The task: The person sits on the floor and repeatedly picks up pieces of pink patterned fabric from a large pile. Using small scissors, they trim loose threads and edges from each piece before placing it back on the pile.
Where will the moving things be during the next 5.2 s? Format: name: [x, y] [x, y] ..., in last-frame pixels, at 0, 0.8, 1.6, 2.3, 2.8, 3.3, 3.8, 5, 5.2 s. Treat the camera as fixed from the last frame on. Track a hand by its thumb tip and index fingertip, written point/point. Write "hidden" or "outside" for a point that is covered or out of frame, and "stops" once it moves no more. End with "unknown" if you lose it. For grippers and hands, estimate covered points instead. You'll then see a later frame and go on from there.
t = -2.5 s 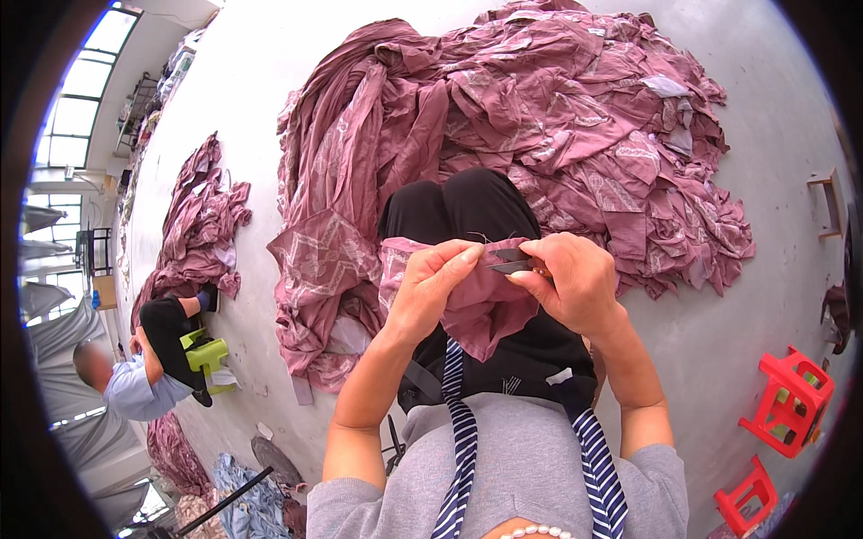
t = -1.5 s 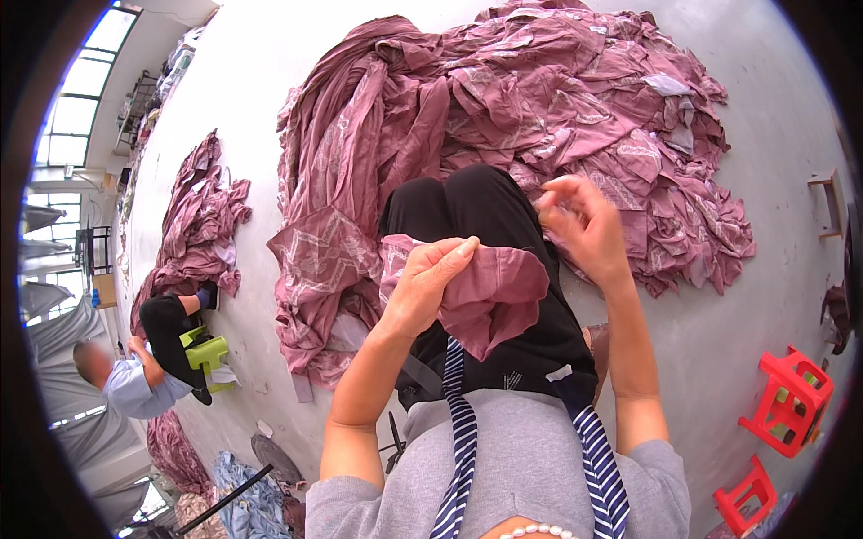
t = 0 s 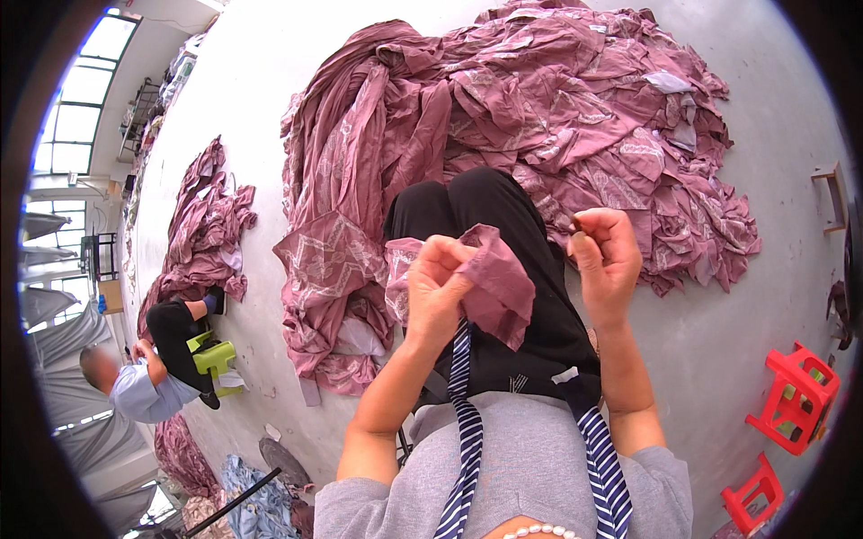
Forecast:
small thread snips: [580, 226] [572, 189] [532, 141] [408, 339] [562, 203] [471, 363] hidden [562, 338] [540, 362]
pink patterned garment: [458, 286] [328, 246] stops
pink patterned garment with white label: hidden [559, 130] [503, 129] [473, 178] [438, 210] [462, 243] [443, 247] [477, 245] [475, 245]
left hand: [471, 262]/[458, 258] [234, 332]/[234, 317] [337, 354]/[329, 338] [393, 298]/[398, 278] [363, 295]/[359, 266] [384, 216]/[364, 197] [422, 261]/[416, 233] [494, 274]/[503, 285] [492, 279]/[503, 281]
right hand: [566, 236]/[577, 221] [553, 181]/[563, 185] [530, 137]/[536, 138] [413, 329]/[403, 319] [534, 223]/[537, 222] [463, 368]/[462, 353] [504, 293]/[485, 291] [538, 342]/[538, 330] [534, 360]/[525, 344]

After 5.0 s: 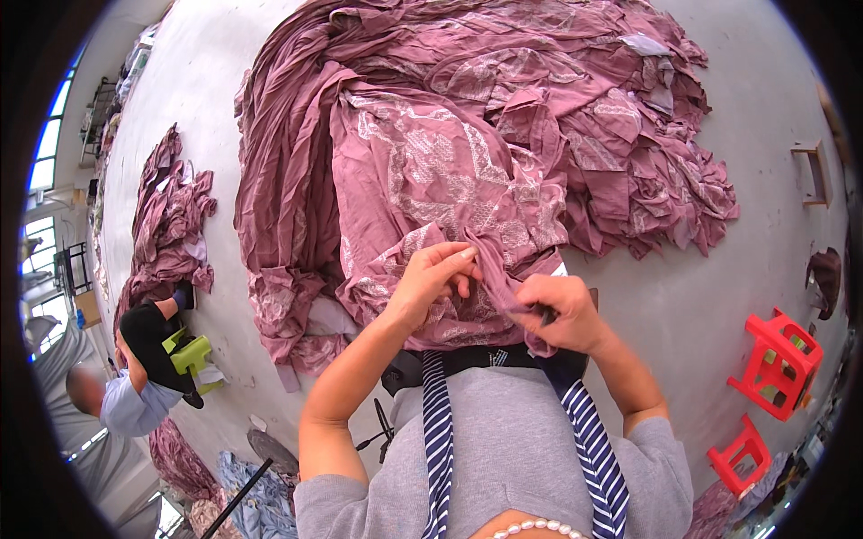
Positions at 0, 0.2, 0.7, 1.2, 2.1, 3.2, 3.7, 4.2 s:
small thread snips: [543, 311] [521, 337] [537, 257] [559, 240] [528, 259] [626, 189] [542, 251] [554, 221]
left hand: [465, 245]/[476, 255] [464, 250]/[475, 251] [493, 272]/[497, 261] [476, 259]/[478, 247] [486, 269]/[490, 256] [465, 255]/[462, 253] [465, 248]/[468, 234] [443, 227]/[476, 251]
right hand: [518, 317]/[517, 303] [514, 334]/[504, 319] [502, 260]/[509, 237] [536, 248]/[545, 233] [518, 263]/[528, 252] [572, 173]/[580, 160] [514, 251]/[517, 248] [529, 219]/[526, 234]

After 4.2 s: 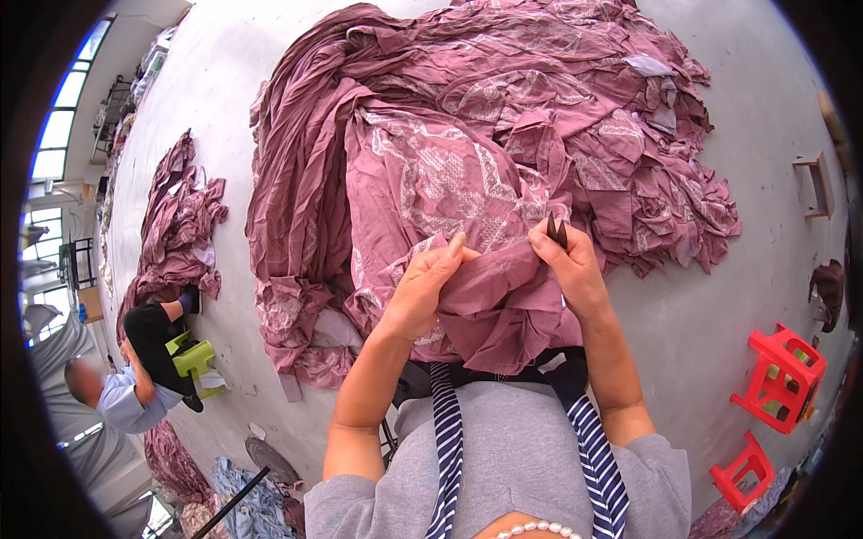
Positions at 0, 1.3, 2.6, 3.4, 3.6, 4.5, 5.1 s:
small thread snips: [557, 236] [561, 245] [524, 255] [571, 246] [552, 296] [553, 305] [523, 301]
pink patterned garment with white label: [456, 229] [454, 228] [454, 227] [448, 249] [447, 244] [447, 239] [444, 236]
left hand: [452, 241]/[483, 264] [493, 290]/[496, 272] [496, 291]/[500, 269] [242, 249]/[221, 242] [345, 262]/[338, 243] [459, 311]/[455, 300] [468, 299]/[464, 283]
right hand: [533, 234]/[530, 249] [522, 240]/[538, 227] [518, 271]/[532, 243] [560, 260]/[571, 232] [538, 305]/[544, 270] [524, 308]/[532, 305] [513, 294]/[514, 272]

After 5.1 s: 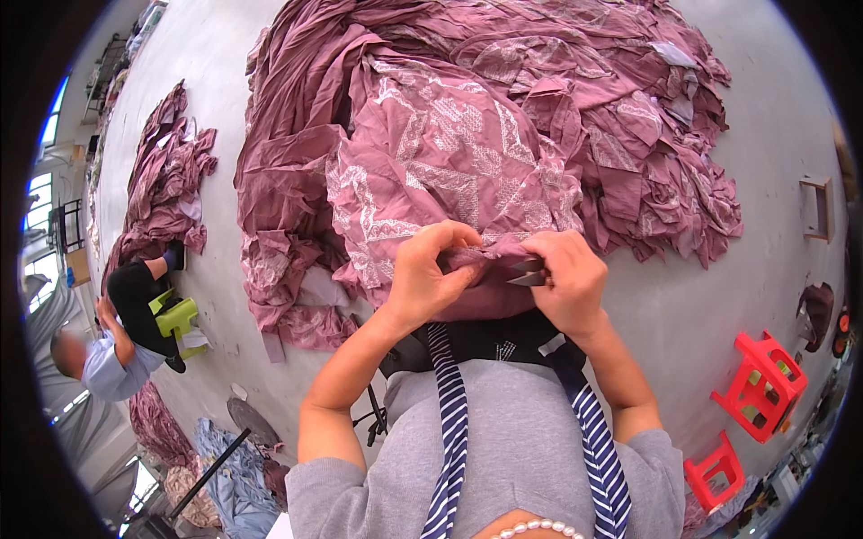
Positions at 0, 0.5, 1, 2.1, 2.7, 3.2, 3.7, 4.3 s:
small thread snips: [534, 274] [541, 249] [541, 266] [579, 254] [564, 268] [554, 266] [576, 243] [574, 240]
left hand: [474, 267]/[472, 249] [495, 281]/[499, 263] [495, 283]/[502, 268] [296, 252]/[293, 245] [489, 280]/[500, 263] [486, 238]/[492, 238] [480, 232]/[491, 224] [480, 232]/[490, 229]
right hand: [523, 265]/[528, 241] [515, 258]/[513, 265] [533, 282]/[547, 259] [561, 254]/[569, 243] [547, 273]/[553, 254] [534, 273]/[541, 253] [559, 249]/[569, 236] [555, 260]/[573, 233]

